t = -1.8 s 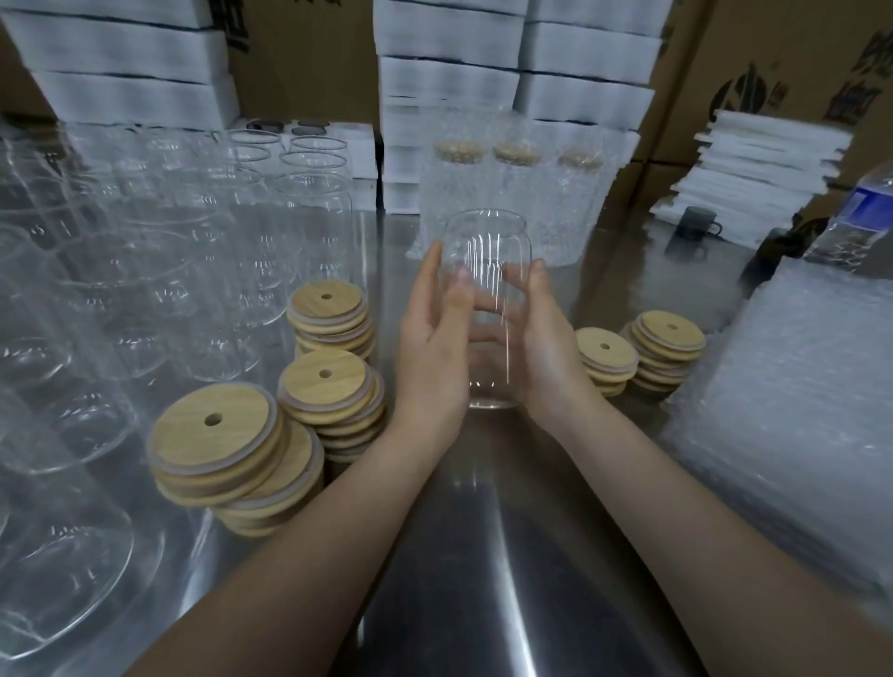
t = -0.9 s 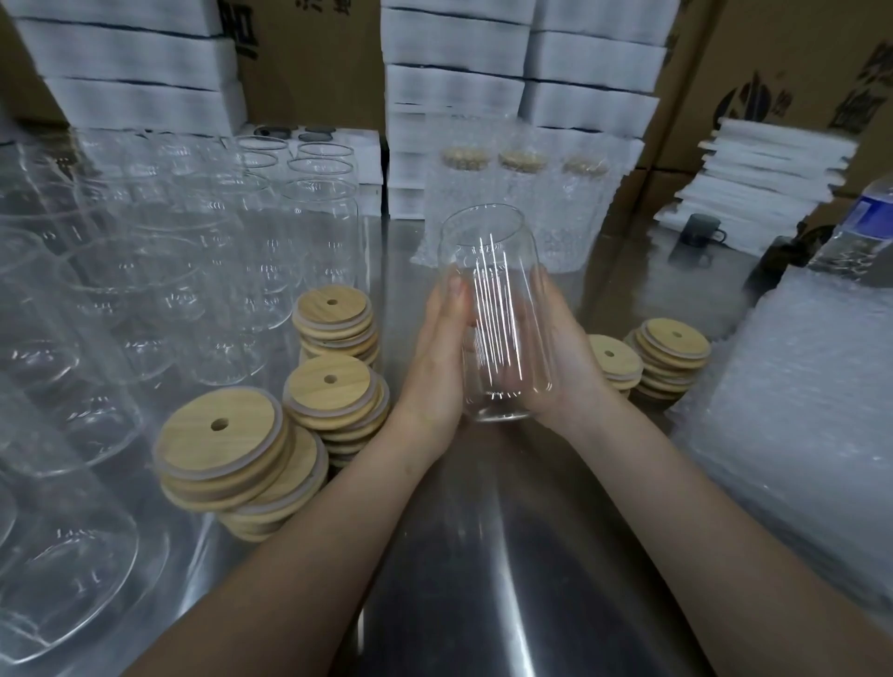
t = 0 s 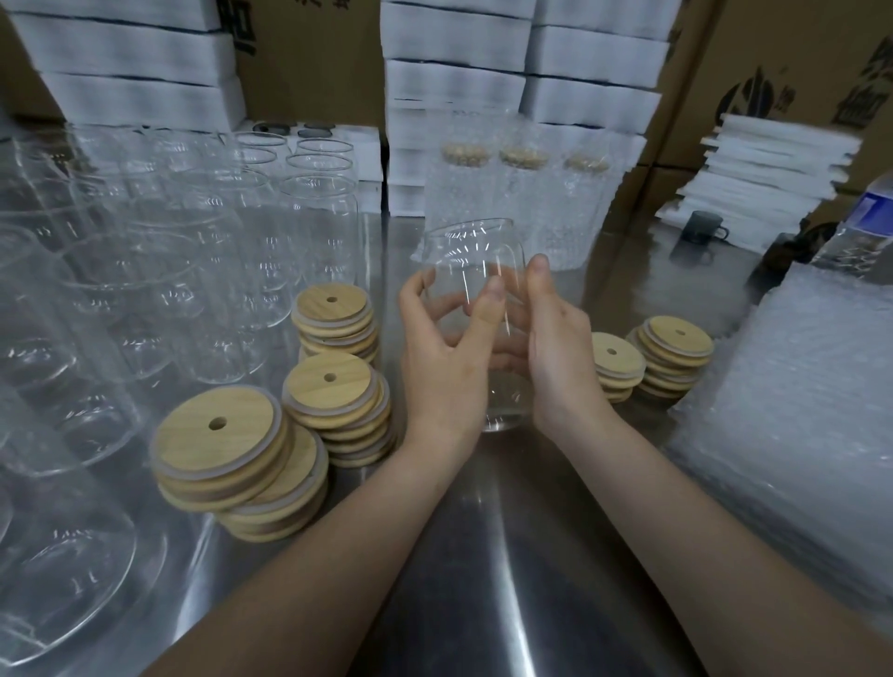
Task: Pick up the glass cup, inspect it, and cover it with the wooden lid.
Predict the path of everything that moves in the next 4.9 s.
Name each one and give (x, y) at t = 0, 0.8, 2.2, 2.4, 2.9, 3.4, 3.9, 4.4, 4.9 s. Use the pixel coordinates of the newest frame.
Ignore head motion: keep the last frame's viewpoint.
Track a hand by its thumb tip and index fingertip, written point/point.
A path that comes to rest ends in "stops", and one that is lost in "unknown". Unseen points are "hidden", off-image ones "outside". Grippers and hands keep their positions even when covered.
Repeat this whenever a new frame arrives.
clear glass cup: (487, 322) (479, 315) (514, 319) (523, 322) (522, 309) (532, 313) (504, 301) (505, 294) (527, 313)
left hand: (504, 282)/(445, 263) (413, 272)/(430, 247) (448, 265)/(477, 245) (505, 272)/(497, 243) (565, 345)/(516, 219) (522, 351)/(515, 251) (546, 337)/(467, 241) (544, 336)/(458, 243) (565, 352)/(505, 251)
right hand: (535, 259)/(490, 269) (526, 259)/(455, 279) (582, 226)/(516, 238) (568, 207)/(519, 225) (535, 249)/(544, 227) (556, 243)/(553, 251) (561, 251)/(537, 211) (518, 273)/(547, 197) (587, 222)/(583, 219)

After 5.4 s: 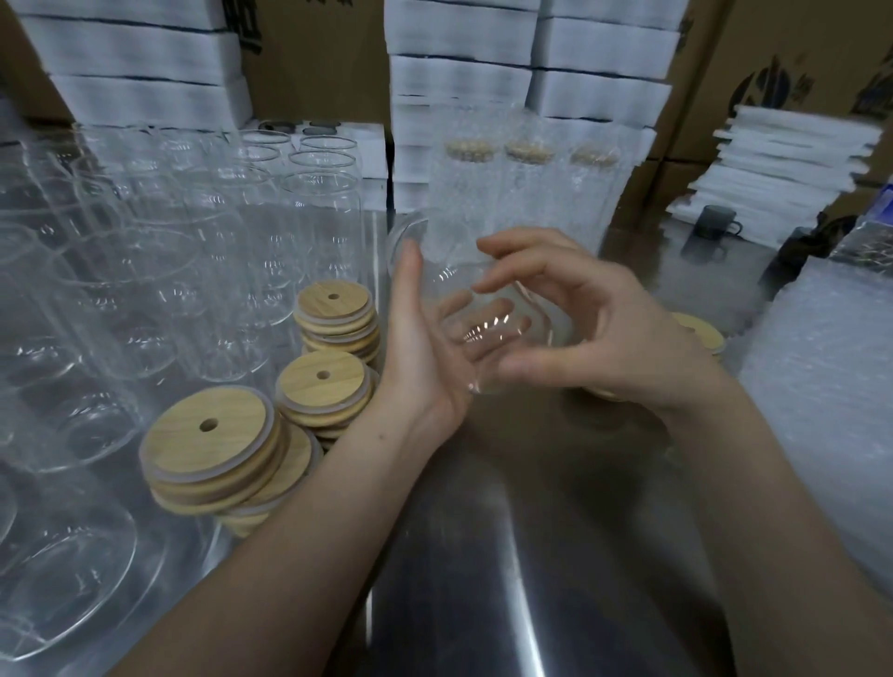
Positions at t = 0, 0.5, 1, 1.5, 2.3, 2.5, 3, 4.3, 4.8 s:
clear glass cup: (472, 302) (479, 299) (467, 295) (476, 308) (479, 304) (482, 295) (481, 275) (449, 266) (439, 271)
round wooden lid: hidden hidden hidden hidden (637, 354) hidden hidden (549, 286) (560, 274)
left hand: (417, 239)/(487, 287) (447, 239)/(517, 268) (430, 250)/(521, 278) (431, 261)/(518, 287) (434, 268)/(526, 293) (454, 259)/(496, 283) (530, 320)/(445, 250) (477, 318)/(393, 239) (553, 340)/(560, 280)
right hand: (495, 368)/(477, 290) (453, 360)/(485, 244) (516, 278)/(489, 233) (465, 372)/(479, 264) (536, 256)/(502, 252) (587, 245)/(556, 235) (577, 353)/(581, 325) (508, 278)/(540, 259) (539, 280)/(539, 267)

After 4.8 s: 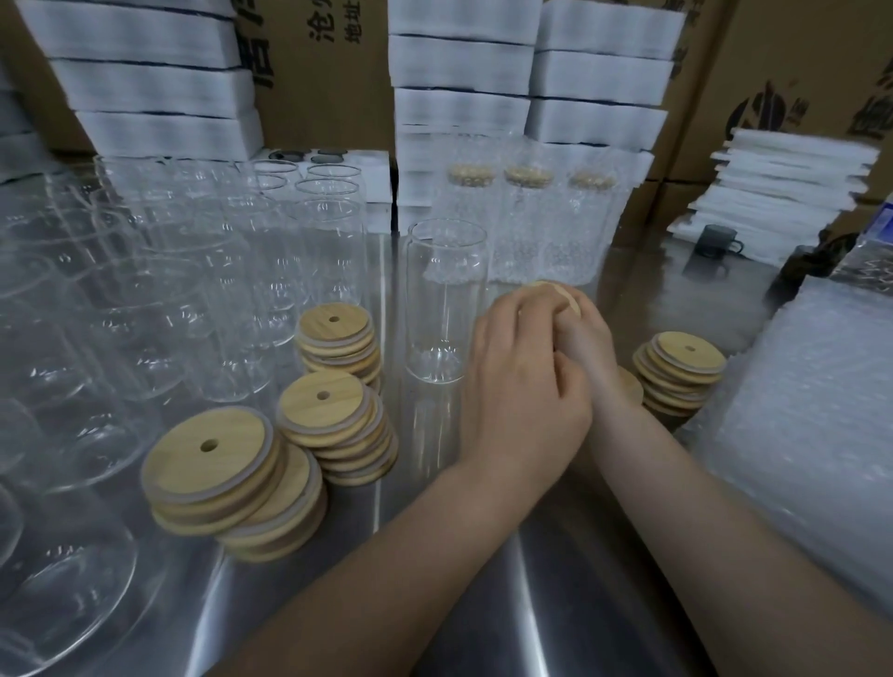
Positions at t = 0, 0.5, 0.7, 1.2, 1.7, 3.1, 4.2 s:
clear glass cup: (445, 300) (445, 300) (445, 300) (445, 300) (445, 300) (445, 300) (493, 295)
round wooden lid: (557, 296) (542, 316) (528, 308) (527, 300) (526, 297) (540, 284) (541, 251)
left hand: (549, 361)/(555, 302) (540, 351)/(518, 295) (525, 340)/(494, 288) (521, 335)/(514, 288) (482, 296)/(514, 318) (476, 310)/(388, 243) (497, 348)/(450, 262)
right hand: (536, 301)/(537, 288) (558, 279)/(530, 293) (544, 291)/(515, 281) (526, 288)/(514, 263) (499, 301)/(508, 268) (563, 259)/(534, 257) (539, 273)/(544, 216)

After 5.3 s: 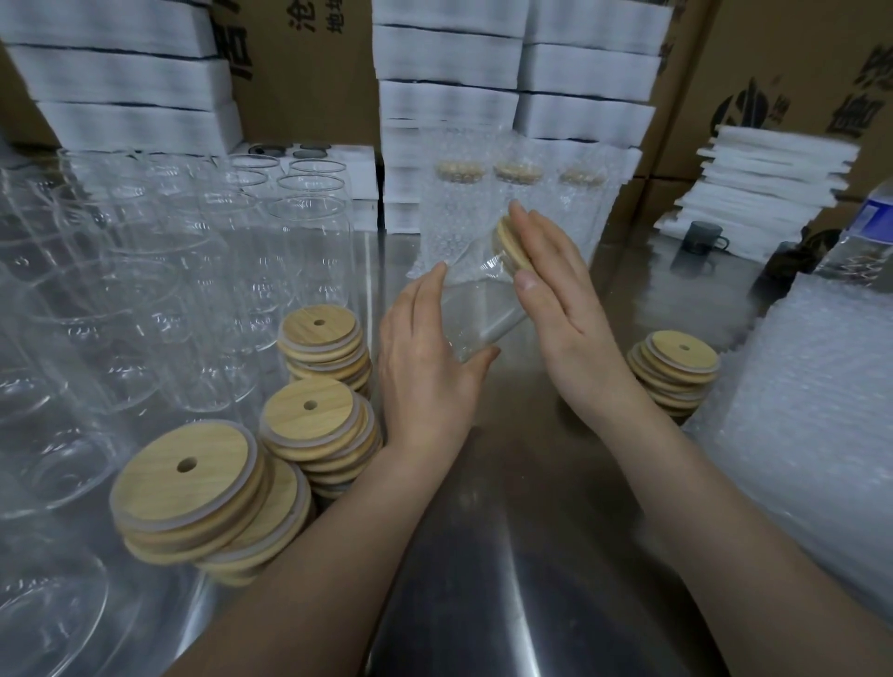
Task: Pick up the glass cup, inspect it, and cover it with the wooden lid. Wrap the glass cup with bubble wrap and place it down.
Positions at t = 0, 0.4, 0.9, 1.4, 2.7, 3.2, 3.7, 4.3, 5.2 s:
clear glass cup: (474, 297) (451, 292) (434, 293) (430, 298) (430, 298) (430, 298) (430, 298) (460, 271) (562, 266)
round wooden lid: (516, 248) (460, 228) (438, 228) (431, 228) (431, 228) (431, 228) (431, 228) (477, 200) (612, 195)
bubble wrap bag: (812, 401) (812, 401) (782, 345) (743, 272) (525, 371) (520, 361) (517, 327) (514, 337) (511, 310)
left hand: (493, 348)/(433, 265) (487, 330)/(400, 276) (475, 328)/(374, 273) (474, 328)/(385, 247) (509, 336)/(498, 357) (506, 347)/(498, 351) (494, 361)/(504, 341) (504, 350)/(506, 374) (453, 300)/(466, 345)
right hand: (517, 271)/(517, 207) (742, 292)/(737, 272) unknown

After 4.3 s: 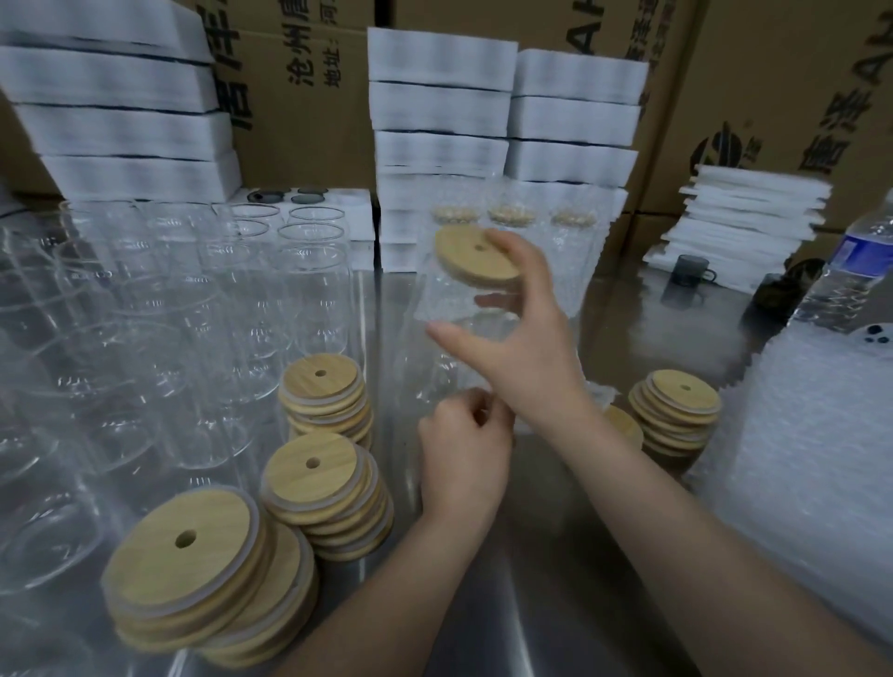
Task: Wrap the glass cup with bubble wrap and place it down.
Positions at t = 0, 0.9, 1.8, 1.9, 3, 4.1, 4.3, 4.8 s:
clear glass cup: (462, 321) (563, 317) (490, 338) (483, 341) (482, 341) (485, 357) stops
round wooden lid: (477, 253) (609, 248) (518, 279) (501, 282) (501, 284) (500, 287) (498, 289) (485, 293)
bubble wrap bag: (523, 398) (516, 370) (460, 369) (463, 370) (477, 352) (490, 354) stops
left hand: (507, 396)/(509, 420) (455, 347)/(469, 392) (512, 381)/(433, 330) (498, 377)/(425, 324) (497, 364)/(431, 314) (515, 322)/(457, 291) (527, 310)/(454, 288) (511, 365)/(437, 299)
right hand: (428, 326)/(481, 233) (539, 307)/(617, 232) (473, 345)/(529, 259) (459, 348)/(511, 264) (464, 337)/(515, 273) (544, 300)/(515, 260) (534, 284)/(514, 276) (549, 281)/(535, 278)

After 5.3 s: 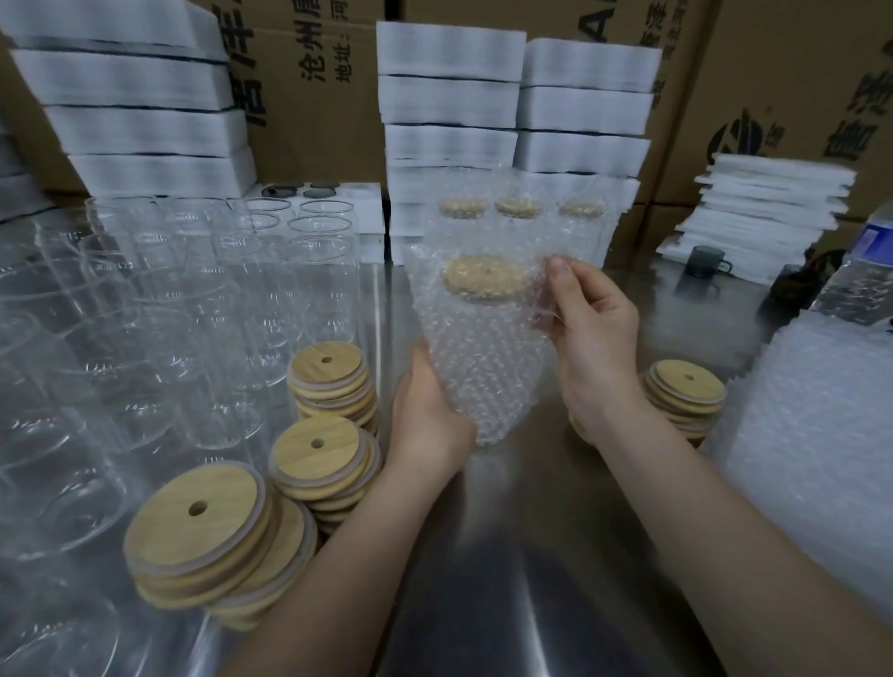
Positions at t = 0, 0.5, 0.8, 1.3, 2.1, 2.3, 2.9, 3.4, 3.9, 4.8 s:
clear glass cup: (483, 346) (491, 347) (495, 348) (497, 349) (493, 354) (491, 352) (494, 340) (498, 321) (529, 272) (594, 272)
round wooden lid: (486, 275) (495, 278) (499, 278) (500, 279) (494, 284) (491, 280) (501, 271) (513, 249) (547, 214) (616, 221)
bubble wrap bag: (481, 338) (492, 339) (501, 340) (502, 343) (497, 347) (495, 346) (494, 331) (497, 319) (524, 271) (589, 266)
left hand: (485, 399)/(445, 335) (469, 329)/(450, 271) (461, 262)/(462, 255) (448, 251)/(455, 267) (420, 291)/(447, 256) (428, 298)/(446, 262) (477, 382)/(443, 303) (506, 400)/(426, 342) (514, 406)/(531, 389) (514, 400)/(532, 399)
right hand: (552, 266)/(543, 257) (567, 259)/(555, 254) (564, 259)/(550, 257) (567, 259)/(555, 270) (545, 290)/(560, 296) (549, 290)/(543, 269) (452, 324)/(510, 268) (468, 283)/(536, 257) (496, 235)/(567, 224) (573, 235)/(640, 219)

